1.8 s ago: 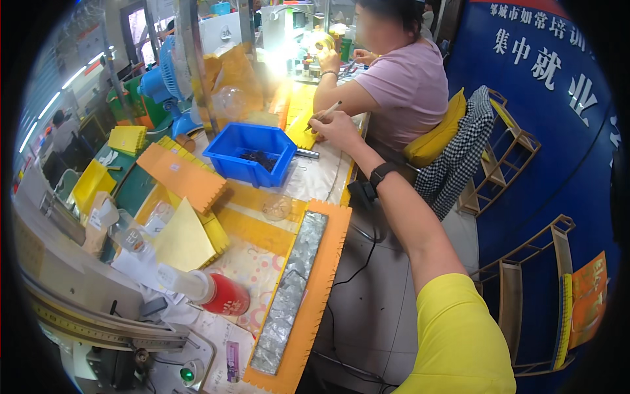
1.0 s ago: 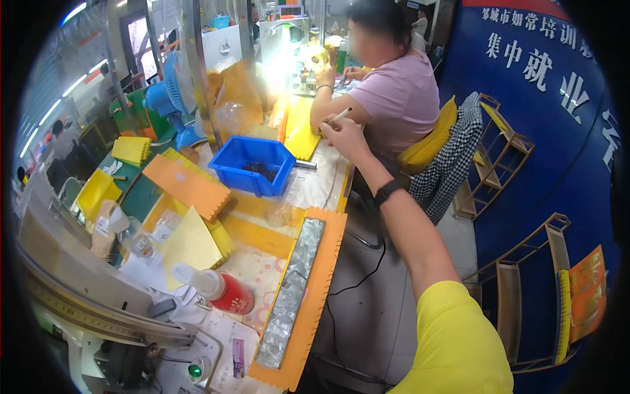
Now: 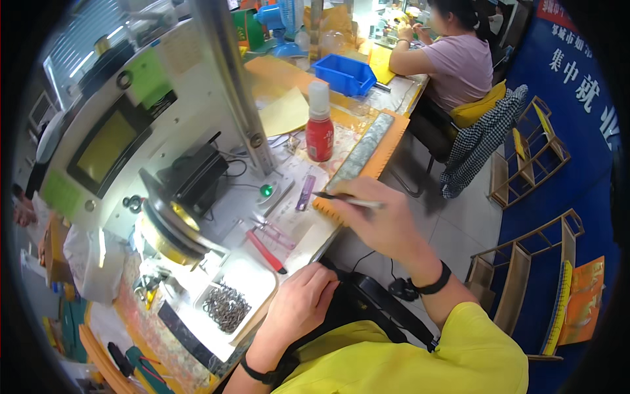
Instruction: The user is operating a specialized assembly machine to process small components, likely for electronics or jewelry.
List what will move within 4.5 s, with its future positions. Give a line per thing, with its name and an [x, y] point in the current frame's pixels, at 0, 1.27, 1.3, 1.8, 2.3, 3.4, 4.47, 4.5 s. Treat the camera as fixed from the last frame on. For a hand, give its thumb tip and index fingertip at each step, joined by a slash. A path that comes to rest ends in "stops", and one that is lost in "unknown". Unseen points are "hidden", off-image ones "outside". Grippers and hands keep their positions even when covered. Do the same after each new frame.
white pen with black grip: [348, 200] [291, 179] stops
left hand: [335, 285]/[334, 281] [331, 291]/[332, 289] [325, 292]/[326, 290] [303, 301]/[298, 307] [306, 300]/[303, 305] [310, 294]/[308, 289] [298, 343]/[293, 333] [293, 345]/[289, 336]
right hand: [341, 204]/[340, 192] [340, 276]/[336, 265] [337, 290]/[332, 279] [325, 311]/[323, 302] [327, 308]/[326, 300] [328, 299]/[330, 293] [374, 247]/[374, 246] [372, 245]/[372, 244]

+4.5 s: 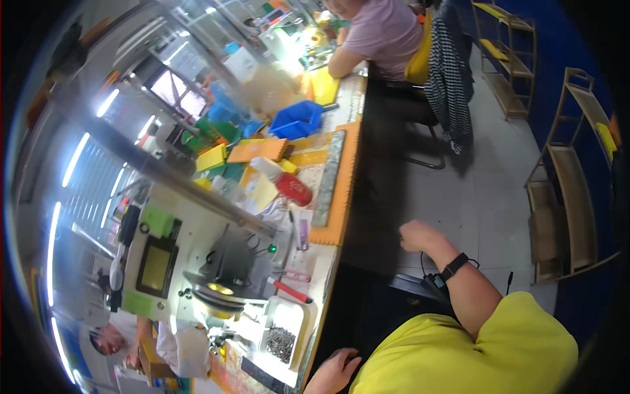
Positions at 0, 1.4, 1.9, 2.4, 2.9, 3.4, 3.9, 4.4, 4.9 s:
left hand: [361, 358]/[358, 352] [326, 325]/[316, 319] [325, 327]/[316, 322] [323, 316]/[314, 310] [333, 306]/[326, 300] [332, 309]/[326, 303] [329, 311]/[324, 306] [328, 314]/[324, 309] [320, 310]/[317, 304]

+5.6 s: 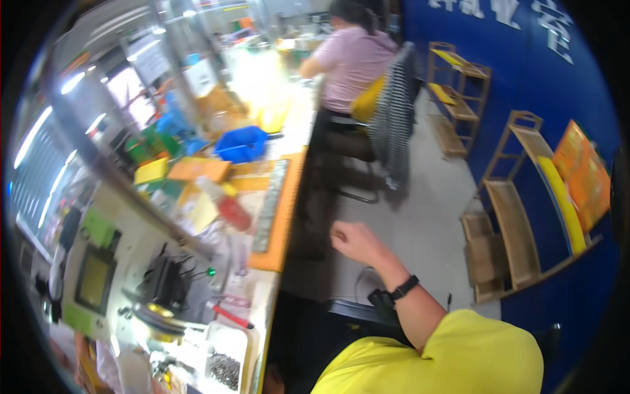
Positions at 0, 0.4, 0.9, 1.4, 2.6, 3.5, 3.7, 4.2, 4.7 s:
left hand: [274, 367]/[273, 362] [297, 386]/[300, 378] [318, 377]/[311, 374] [300, 386]/[295, 386] [289, 387]/[286, 389] [278, 383]/[281, 384] [273, 385]/[276, 387] outside outside
right hand: [335, 237]/[336, 234] [300, 309]/[300, 305] [317, 373]/[312, 372] [306, 382]/[304, 378] [299, 386]/[300, 382] [286, 381]/[284, 374] [284, 387]/[281, 379] [295, 271]/[291, 268] [68, 46]/[77, 39]

